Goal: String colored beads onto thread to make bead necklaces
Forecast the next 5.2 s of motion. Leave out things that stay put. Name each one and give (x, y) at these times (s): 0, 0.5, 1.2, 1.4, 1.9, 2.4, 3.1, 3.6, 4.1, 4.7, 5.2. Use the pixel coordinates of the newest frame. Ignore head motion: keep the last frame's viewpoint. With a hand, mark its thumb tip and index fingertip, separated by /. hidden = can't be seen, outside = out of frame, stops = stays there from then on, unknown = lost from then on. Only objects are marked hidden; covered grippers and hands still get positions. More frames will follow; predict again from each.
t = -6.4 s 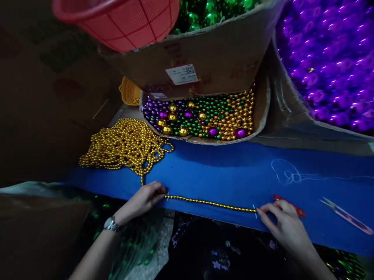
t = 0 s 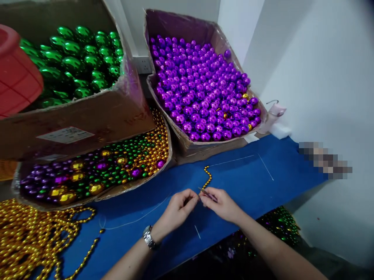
short gold bead strand: (207, 182) (205, 186) (204, 186) (202, 188) (202, 185) (204, 183) (201, 189) stops
pink thread snips: (210, 196) (216, 196) (217, 192) (212, 185) (245, 194) (246, 189) (251, 194) stops
long needle: (266, 167) (266, 167) (266, 167) (266, 167) (266, 167) (266, 167) (266, 167) (238, 178) (200, 193) (197, 198) (197, 199)
long white thread: (137, 219) (137, 218) (136, 219) (136, 219) (134, 219) (147, 212) (133, 219) (136, 217) stops
white thread scrap: (190, 180) (190, 180) (190, 180) (205, 197) (224, 191) hidden hidden hidden hidden hidden hidden
left hand: (198, 198)/(197, 205) (195, 198)/(195, 204) (193, 201)/(193, 208) (191, 202)/(191, 208) (189, 200)/(190, 204) (195, 196)/(193, 200) (187, 193)/(188, 197) (189, 193)/(189, 198) (190, 197)/(190, 200) stops
right hand: (203, 196)/(201, 194) (216, 197)/(211, 189) (212, 194)/(213, 189) (209, 188)/(210, 184) (238, 201)/(242, 203) (250, 192)/(248, 184) (266, 169)/(259, 171) (257, 168)/(255, 165) (208, 202)/(202, 203) (206, 207)/(199, 207) (206, 207)/(200, 208)

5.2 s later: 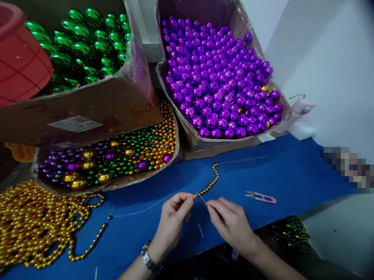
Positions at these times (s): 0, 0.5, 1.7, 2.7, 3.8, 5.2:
short gold bead strand: (209, 187) (208, 187) (213, 182) (226, 177) stops
long needle: (203, 199) (202, 200) (220, 215) outside (147, 187) hidden
long white thread: (139, 212) (139, 212) (131, 218) (94, 249) (167, 213) hidden
large purple bead: (143, 165) (143, 165) (143, 165) (143, 165) (128, 173) hidden
left hand: (195, 198)/(194, 199) (194, 199)/(195, 199) (184, 186)/(185, 190) (185, 195)/(185, 201) (125, 176)/(132, 161) (125, 162)/(131, 155)
right hand: (212, 209)/(205, 208) (211, 209)/(205, 208) (198, 201)/(189, 199) unknown

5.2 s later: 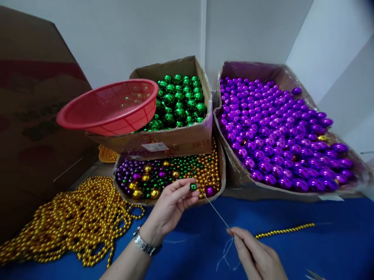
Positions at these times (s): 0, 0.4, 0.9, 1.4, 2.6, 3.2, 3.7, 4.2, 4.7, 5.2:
long needle: hidden (210, 216) (209, 217) (210, 223) (237, 212) (245, 210) (232, 213) (227, 218) (219, 218) (219, 216)
long white thread: hidden (223, 256) (223, 256) (225, 257) (239, 250) (239, 255) (235, 256) (232, 256) stops
large purple bead: (210, 191) (210, 191) (210, 191) (210, 191) (210, 191) (211, 188) (205, 186) (190, 185) stops
small green bead: (193, 187) (189, 197) (189, 198) (190, 204) (252, 232) (259, 233) (246, 233) (239, 234) (231, 233) (233, 233)
large gold bead: hidden hidden hidden hidden hidden hidden hidden hidden (197, 191) (197, 199)
left hand: (191, 187)/(193, 181) (187, 197)/(190, 191) (188, 199)/(190, 192) (194, 206)/(192, 197) (223, 170)/(223, 169) (216, 193)/(218, 187) (205, 183)/(207, 177) (180, 179)/(181, 173) (195, 187)/(198, 183) (201, 204)/(199, 189)

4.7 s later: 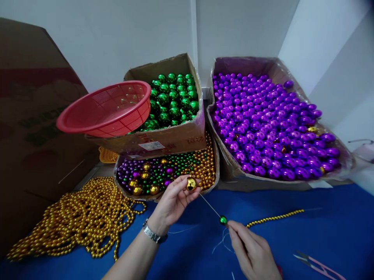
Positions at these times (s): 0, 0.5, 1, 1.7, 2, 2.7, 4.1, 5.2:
long needle: (212, 208) (213, 206) (214, 214) (212, 219) (211, 220) (210, 221) (207, 212) (212, 206)
long white thread: (223, 240) (223, 238) (222, 241) (221, 243) (220, 243) (219, 244) (216, 247) (220, 244)
small green bead: (223, 220) (226, 220) (223, 223) (221, 228) (220, 229) (219, 229) (221, 228) (224, 224)
large gold bead: (191, 184) (191, 191) (200, 202) (196, 207) (195, 209) (194, 210) (213, 218) (216, 213)
left hand: (189, 181)/(193, 177) (194, 196)/(193, 182) (202, 205)/(202, 192) (201, 213)/(197, 197) (198, 212)/(196, 199) (198, 215)/(195, 200) (197, 208)/(202, 198) (183, 173)/(188, 168)
right hand: (234, 235)/(225, 225) (238, 235)/(229, 223) (232, 235)/(224, 227) (230, 239)/(223, 230) (230, 240)/(222, 232) (228, 241)/(221, 233) (227, 234)/(221, 237) (230, 233)/(225, 239)

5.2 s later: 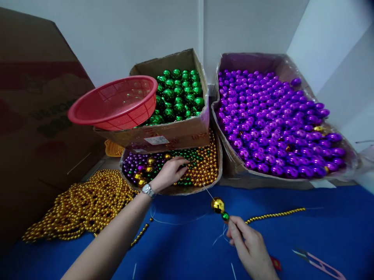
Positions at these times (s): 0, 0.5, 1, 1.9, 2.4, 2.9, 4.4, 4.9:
long needle: (214, 200) (211, 200) (204, 200) (196, 200) (193, 201) (193, 203) hidden hidden
long white thread: (221, 235) (221, 236) (215, 240) (213, 245) (211, 245) (210, 244) hidden hidden
small green bead: (226, 217) (223, 217) (215, 216) (209, 217) (207, 217) (206, 218) hidden hidden
large gold bead: (218, 206) (215, 206) (207, 207) (200, 206) (197, 207) (196, 208) hidden hidden
small purple bead: hidden hidden hidden (173, 174) (174, 185) (178, 191) hidden hidden
left hand: (187, 168)/(191, 163) (160, 163)/(163, 162) (167, 169)/(167, 167) (169, 171)/(173, 167) (172, 185)/(177, 181) (176, 193)/(179, 184) (193, 121)/(195, 118) (193, 116)/(196, 107)
right hand: (232, 225)/(227, 231) (228, 225)/(223, 227) (220, 223)/(215, 225) (215, 224)/(210, 230) (214, 226)/(208, 227) (214, 227)/(207, 225) unknown

